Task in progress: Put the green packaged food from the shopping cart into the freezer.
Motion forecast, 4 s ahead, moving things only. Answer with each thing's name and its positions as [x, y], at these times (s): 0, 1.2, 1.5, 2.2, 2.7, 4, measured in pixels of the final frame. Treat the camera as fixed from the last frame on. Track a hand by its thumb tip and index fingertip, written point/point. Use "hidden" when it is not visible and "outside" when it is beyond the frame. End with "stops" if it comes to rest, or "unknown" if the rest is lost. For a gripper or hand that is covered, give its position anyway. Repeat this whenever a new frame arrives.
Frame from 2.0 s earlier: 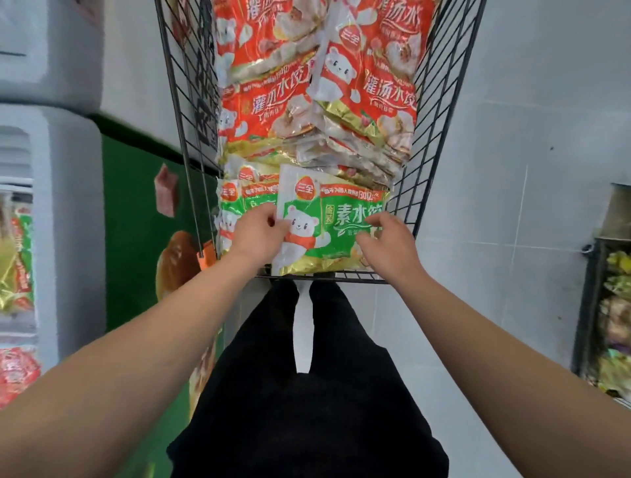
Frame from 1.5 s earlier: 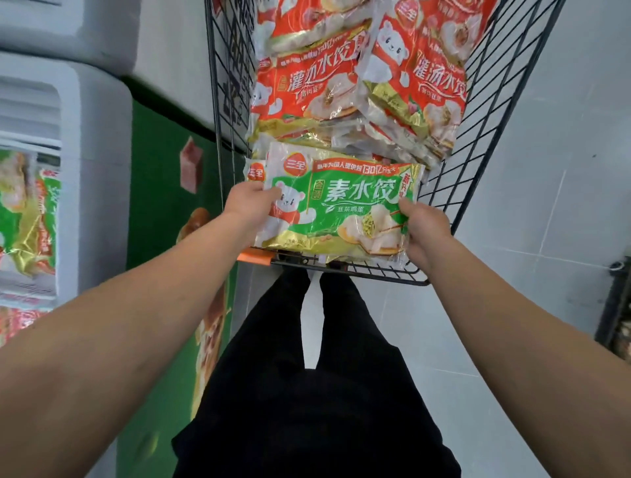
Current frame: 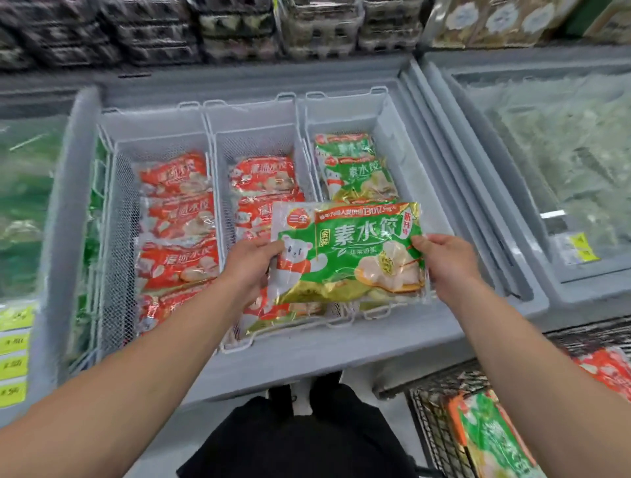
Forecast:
green dumpling bag: [348, 252] [343, 150] [343, 149] stops
left hand: [288, 248]/[284, 252] [329, 134]/[327, 134] [331, 136]/[326, 134] [336, 210]/[324, 198] [387, 335]/[382, 308] outside
right hand: [408, 237]/[410, 240] [365, 122]/[369, 127] [364, 128]/[371, 122] [369, 218]/[374, 204] [442, 381]/[450, 360] outside

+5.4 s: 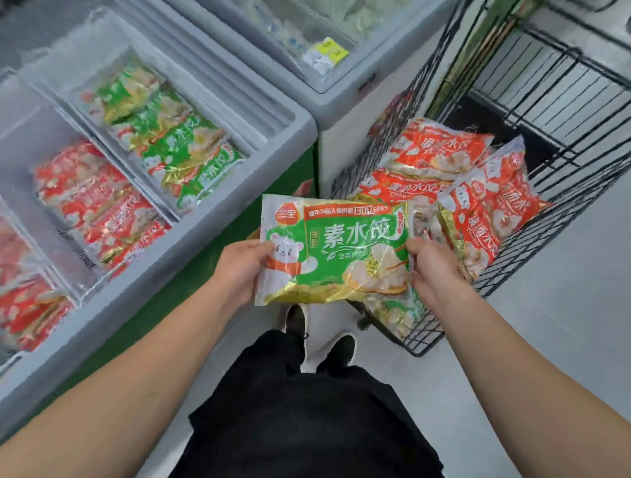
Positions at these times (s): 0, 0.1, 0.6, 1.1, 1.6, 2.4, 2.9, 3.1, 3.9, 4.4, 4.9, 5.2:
green dumpling bag: [337, 250] [317, 244] [211, 219] [171, 182] [166, 151] [154, 129] stops
green dumpling bag: [396, 313] [396, 313] [396, 313] [396, 313] [396, 313] [396, 313] [396, 313] [396, 313] [396, 313] [396, 313] [366, 246] [378, 254]
left hand: [276, 249]/[282, 254] [244, 253]/[252, 259] [90, 250]/[97, 253] [56, 201]/[59, 204] [81, 133]/[86, 142] [87, 120]/[83, 128] [77, 173]/[84, 168] [111, 199]/[119, 192] [344, 283]/[338, 265] [364, 267]/[360, 252] [350, 239]/[347, 230] [344, 234]/[340, 228]
right hand: [405, 248]/[400, 242] [378, 234]/[373, 228] [211, 185]/[198, 182] [138, 125]/[150, 131] [148, 75]/[139, 77] [130, 89]/[142, 83] [128, 142]/[139, 134] [174, 188]/[185, 176] [399, 322]/[409, 312] [399, 295]/[406, 288] [390, 279]/[388, 279] [411, 293]/[408, 292]

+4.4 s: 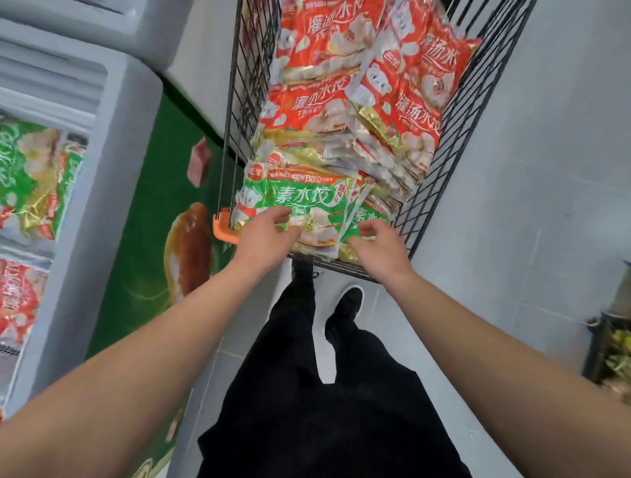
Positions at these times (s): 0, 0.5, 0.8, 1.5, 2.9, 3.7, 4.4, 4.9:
green dumpling bag: [299, 205] [301, 206] [320, 209] [332, 199] outside [4, 179] [14, 176] [14, 176]
left hand: [300, 225]/[291, 207] [276, 194]/[271, 184] [270, 189]/[265, 183] [255, 193]/[262, 197] outside outside outside outside/[1, 305]
right hand: [352, 236]/[358, 223] [342, 215]/[339, 217] [368, 220]/[366, 221] [405, 192]/[403, 191] outside outside outside [76, 278]/[85, 252]

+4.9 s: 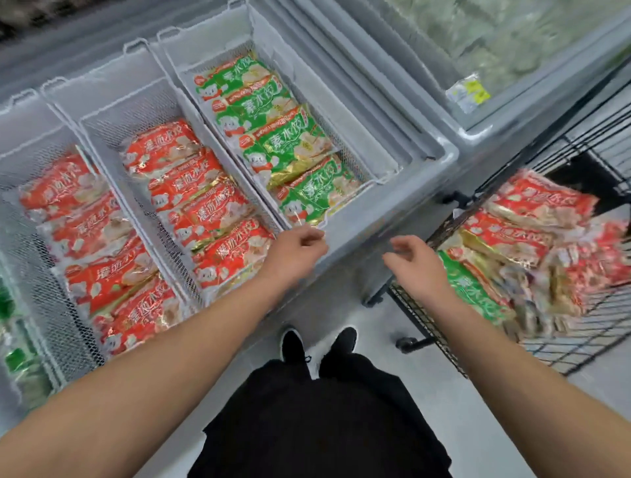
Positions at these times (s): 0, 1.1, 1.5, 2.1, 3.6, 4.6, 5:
green dumpling bag: [471, 286] [471, 286] [474, 298] [472, 312] [317, 269] [322, 182] [327, 187]
left hand: [325, 247]/[326, 238] [514, 325]/[500, 308] [466, 278]/[460, 275] [445, 279]/[447, 279] [238, 273]/[241, 286] [283, 188]/[283, 186] [294, 187]/[289, 192]
right hand: [383, 257]/[387, 243] [554, 370]/[551, 361] [501, 335]/[497, 334] [515, 339]/[508, 336] [382, 241]/[378, 242] [361, 145]/[357, 147] [357, 161]/[359, 155]

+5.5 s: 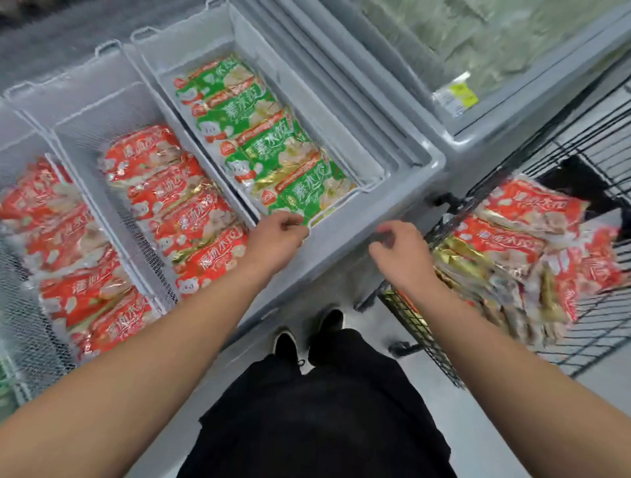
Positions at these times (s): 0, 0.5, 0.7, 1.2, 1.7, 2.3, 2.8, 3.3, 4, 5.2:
green dumpling bag: [447, 310] [447, 310] [447, 310] [447, 310] [449, 310] [457, 325] [483, 328] [353, 290] [273, 234] [309, 188]
left hand: [310, 228]/[307, 224] [471, 314]/[457, 303] [495, 330]/[481, 317] [475, 311]/[461, 302] [446, 288]/[436, 283] [429, 302]/[421, 302] [464, 304]/[464, 309] [292, 300]/[287, 315] [204, 258]/[212, 254] [275, 194]/[274, 194]
right hand: [374, 243]/[376, 229] [509, 367]/[512, 355] [538, 389]/[538, 379] [493, 358]/[496, 351] [469, 333]/[467, 333] [492, 351]/[491, 349] [534, 358]/[532, 354] [427, 290]/[420, 289] [309, 207]/[303, 211] [341, 182]/[344, 174]

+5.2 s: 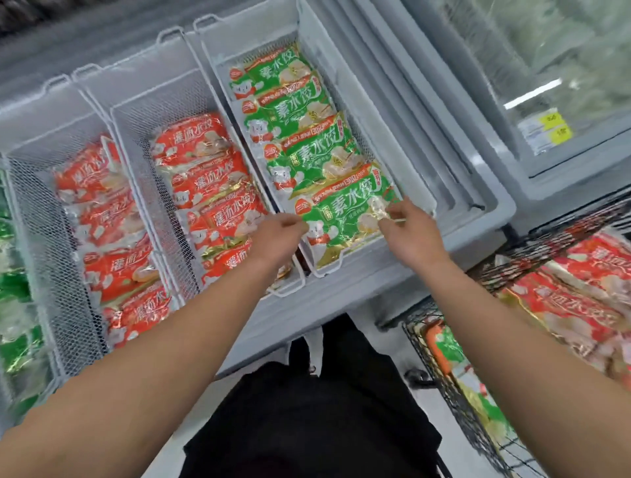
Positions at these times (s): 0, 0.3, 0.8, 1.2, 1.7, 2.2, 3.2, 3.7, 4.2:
green dumpling bag: [512, 410] [512, 410] [512, 410] [512, 410] [507, 405] [484, 381] [543, 457] [321, 341] [285, 239]
left hand: [306, 223]/[305, 221] [353, 290]/[354, 282] [497, 415]/[493, 418] [528, 423]/[520, 420] [489, 379]/[475, 370] [453, 336]/[453, 340] [458, 407]/[457, 406] [248, 316]/[252, 324] [229, 240]/[235, 248]
right hand: [382, 220]/[388, 209] [416, 316]/[419, 301] outside outside [523, 437]/[523, 429] [516, 412]/[502, 413] outside/[627, 470] [403, 315]/[398, 317] [345, 199]/[346, 204]

